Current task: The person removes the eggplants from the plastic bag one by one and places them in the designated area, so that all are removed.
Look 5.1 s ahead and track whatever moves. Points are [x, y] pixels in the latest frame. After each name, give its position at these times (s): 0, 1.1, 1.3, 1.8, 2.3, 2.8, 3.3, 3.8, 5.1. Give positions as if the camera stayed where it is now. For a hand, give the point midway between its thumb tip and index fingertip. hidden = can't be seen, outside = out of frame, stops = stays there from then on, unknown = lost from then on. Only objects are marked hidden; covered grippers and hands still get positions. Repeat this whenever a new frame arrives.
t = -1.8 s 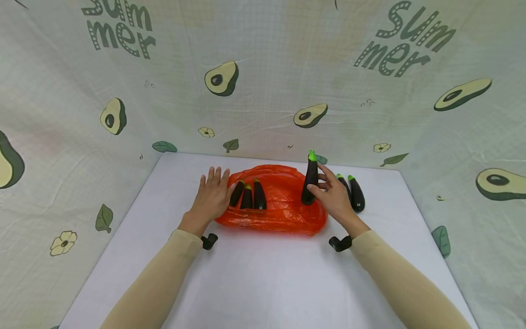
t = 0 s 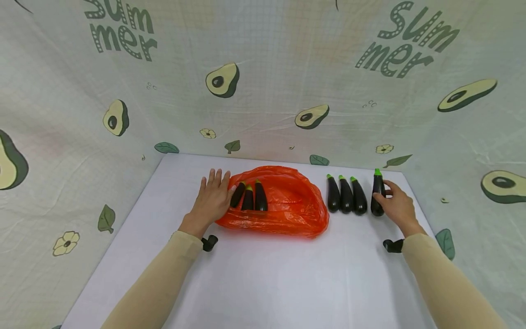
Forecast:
right hand: [386, 186] [379, 192] [379, 192] [382, 191] [381, 192] [381, 190] [355, 178] [291, 178] [261, 191]

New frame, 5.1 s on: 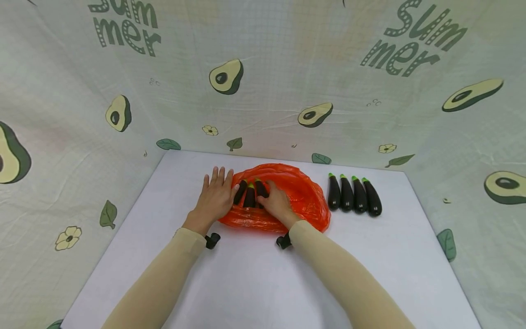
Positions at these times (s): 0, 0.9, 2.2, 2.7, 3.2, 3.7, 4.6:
dark purple eggplant: [261, 191] [277, 187] [314, 185] [337, 195] [348, 218] [346, 231] [344, 235]
right hand: [263, 189] [277, 186] [320, 183] [345, 193] [355, 214] [351, 226] [349, 229]

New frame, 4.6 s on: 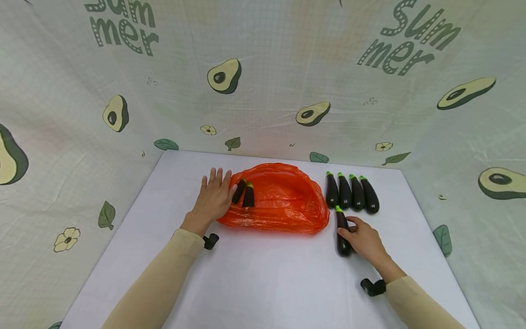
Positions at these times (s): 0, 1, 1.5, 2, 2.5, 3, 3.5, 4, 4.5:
dark purple eggplant: [248, 196] [248, 196] [248, 196] [248, 196] [248, 194] [250, 194] [257, 194] [265, 190] [275, 187]
right hand: [347, 227] [349, 220] [319, 195] [268, 183] [251, 187] [250, 193] [259, 193] [268, 189] [279, 182]

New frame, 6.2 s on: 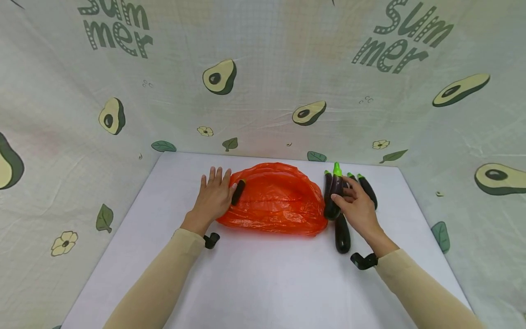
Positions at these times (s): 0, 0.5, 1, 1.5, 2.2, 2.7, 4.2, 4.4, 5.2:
dark purple eggplant: [334, 193] [354, 205] [363, 222] [360, 232] [359, 234] [357, 232] [350, 229] stops
right hand: [343, 186] [361, 197] [370, 214] [365, 223] [362, 226] [360, 224] [332, 192] [310, 187] [247, 181]

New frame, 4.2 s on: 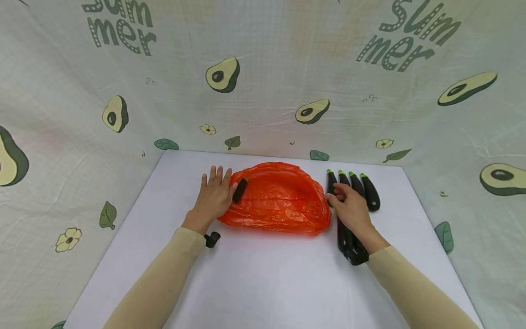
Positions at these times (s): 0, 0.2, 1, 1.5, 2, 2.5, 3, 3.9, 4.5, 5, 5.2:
dark purple eggplant: [240, 191] [240, 191] [240, 191] [238, 189] [240, 188] [244, 189] [255, 191] [270, 186] [279, 191] [287, 190] [290, 189]
right hand: [335, 192] [313, 186] [250, 180] [238, 182] [239, 186] [242, 192] [255, 190] [270, 186] [280, 192] [288, 190] [290, 188]

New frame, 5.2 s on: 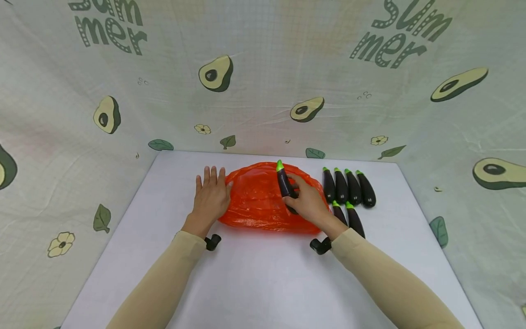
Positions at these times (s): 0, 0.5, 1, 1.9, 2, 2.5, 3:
dark purple eggplant: [286, 187] [295, 185] [307, 183] [341, 180] [347, 182] [375, 206] [373, 224]
right hand: [286, 187] [295, 185] [311, 182] [347, 180] [353, 182] [380, 205] [379, 223]

